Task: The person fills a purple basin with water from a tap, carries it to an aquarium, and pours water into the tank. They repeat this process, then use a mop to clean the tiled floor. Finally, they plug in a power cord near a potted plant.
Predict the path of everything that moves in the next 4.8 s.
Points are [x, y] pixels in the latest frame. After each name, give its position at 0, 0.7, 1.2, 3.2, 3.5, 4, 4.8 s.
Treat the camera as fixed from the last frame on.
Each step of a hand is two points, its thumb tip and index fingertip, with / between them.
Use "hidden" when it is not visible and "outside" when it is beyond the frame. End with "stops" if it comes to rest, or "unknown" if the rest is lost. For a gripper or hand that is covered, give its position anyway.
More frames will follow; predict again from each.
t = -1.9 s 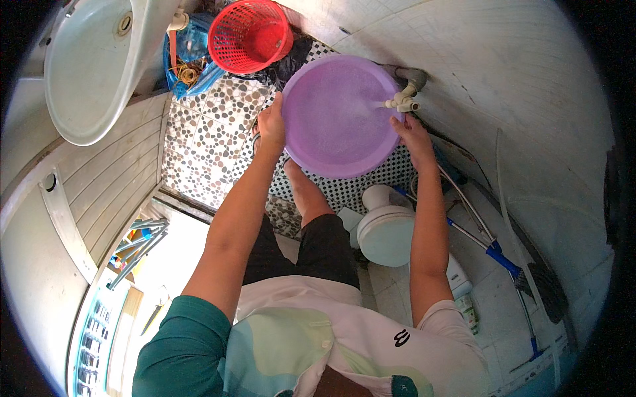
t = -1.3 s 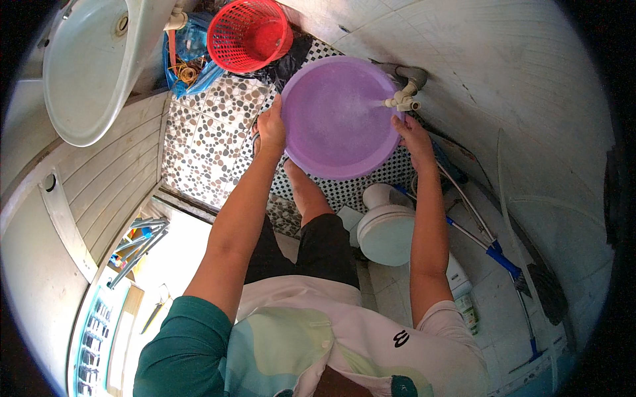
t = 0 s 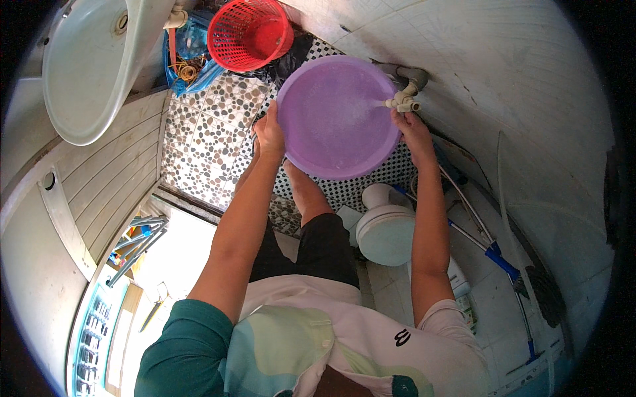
left hand: [270, 102]/[284, 113] [269, 102]/[282, 120] [275, 105]/[277, 113] [267, 110]/[279, 115] [268, 109]/[276, 112] [265, 112]/[276, 114] [263, 115]/[281, 120]
right hand: [391, 109]/[393, 105] [394, 112]/[397, 109] [395, 114]/[397, 111] [392, 110]/[395, 105] [392, 104]/[393, 102] [391, 101]/[395, 97] [396, 94]/[392, 98]

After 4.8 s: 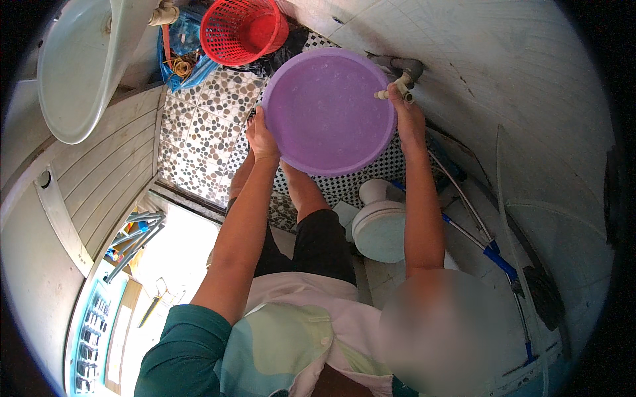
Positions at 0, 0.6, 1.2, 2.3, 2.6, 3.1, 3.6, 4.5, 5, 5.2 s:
purple plastic basin: [329, 112] [328, 117] [320, 123] [183, 253] [156, 279] [135, 299] [136, 318] [154, 340] [171, 351] [181, 358]
left hand: [254, 110]/[274, 114] [256, 116]/[272, 119] [251, 124]/[267, 142] [165, 281]/[177, 271] [161, 305]/[165, 294] [159, 325]/[156, 314] [163, 339]/[159, 330] [178, 353]/[173, 347] [192, 362]/[188, 357] [200, 369]/[197, 363]
right hand: [390, 86]/[387, 91] [391, 84]/[391, 94] [367, 102]/[376, 99] [174, 202]/[181, 182] [120, 240]/[120, 225] [96, 274]/[96, 265] [103, 301]/[104, 296] [134, 333]/[135, 331] [154, 348]/[154, 346] [167, 357]/[167, 354]

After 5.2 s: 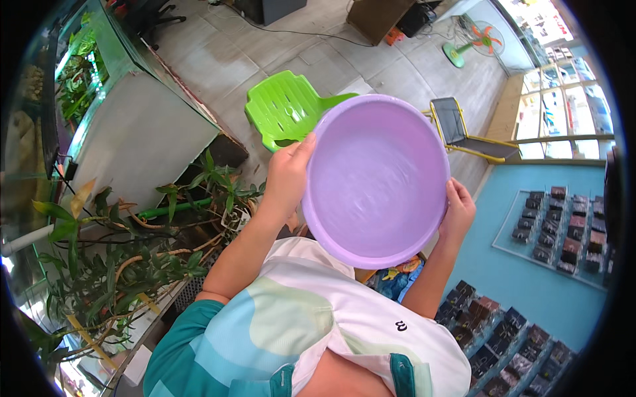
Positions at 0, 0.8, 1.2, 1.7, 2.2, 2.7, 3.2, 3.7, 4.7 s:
purple plastic basin: [376, 182] [348, 18] outside outside outside outside outside outside outside
left hand: [311, 137]/[324, 144] [265, 36]/[291, 32] outside [72, 35]/[101, 7] [51, 77]/[74, 46] [54, 85]/[77, 52] [58, 86]/[82, 50] [56, 86]/[78, 51] [55, 91]/[75, 56]
right hand: [451, 181]/[448, 177] outside outside unknown

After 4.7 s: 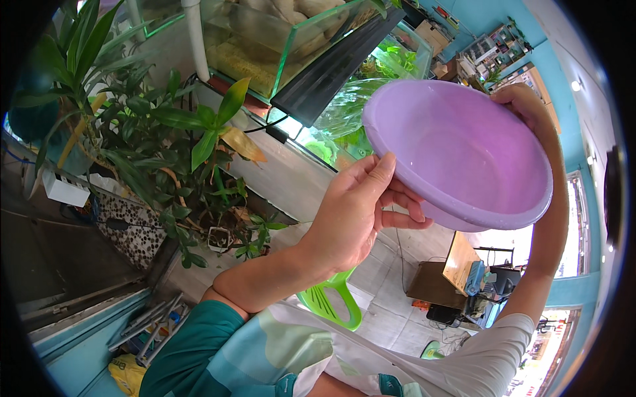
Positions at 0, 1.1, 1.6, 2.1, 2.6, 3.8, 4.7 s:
purple plastic basin: [457, 155] [465, 107] [465, 94] [479, 132] [436, 268] [146, 314] [70, 215]
left hand: [387, 150]/[414, 175] [372, 147]/[402, 166] [398, 164]/[422, 178] [404, 146]/[430, 161] [388, 288]/[381, 294] [114, 327]/[117, 331] [67, 241]/[70, 239]
right hand: [496, 94]/[493, 100] [486, 55]/[490, 58] [482, 52]/[488, 57] [517, 83]/[518, 93] [460, 283]/[456, 278] [181, 291]/[182, 288] [119, 214]/[128, 212]

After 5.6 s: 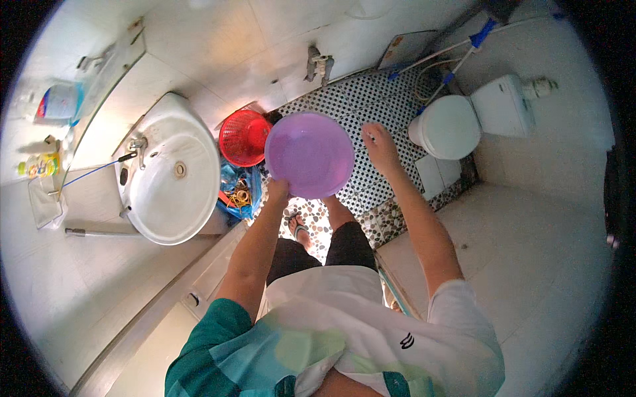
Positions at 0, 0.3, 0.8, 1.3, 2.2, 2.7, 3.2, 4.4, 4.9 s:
purple plastic basin: [309, 155] [317, 130] [318, 117] [322, 119] [324, 115] [319, 112] [321, 109] stops
cream plastic tap handle: [313, 58] [313, 59] [319, 59] [323, 64] stops
left hand: [287, 182]/[285, 174] [300, 159]/[297, 152] [302, 144]/[299, 138] [301, 144]/[300, 140] [301, 145]/[300, 139] [291, 134]/[281, 123] [288, 125]/[287, 128] [286, 129]/[288, 133] [283, 128]/[286, 132]
right hand: [365, 137]/[365, 130] [310, 66]/[312, 56] [315, 71]/[317, 58] [330, 69]/[315, 55] [346, 87]/[349, 86] [343, 84]/[347, 85] [340, 75]/[342, 83] [338, 64]/[338, 79] [338, 61]/[337, 78]

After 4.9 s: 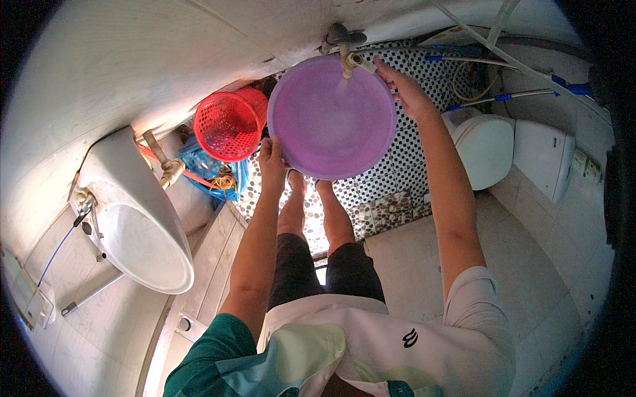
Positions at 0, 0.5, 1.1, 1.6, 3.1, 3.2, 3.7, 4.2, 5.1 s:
right hand: [379, 60]/[368, 74] [376, 60]/[368, 74] [377, 60]/[367, 74] [377, 61]/[369, 76] [375, 64]/[367, 78] [374, 65]/[367, 79] [363, 72]/[363, 77] [366, 75]/[368, 77] [368, 79]/[378, 77]

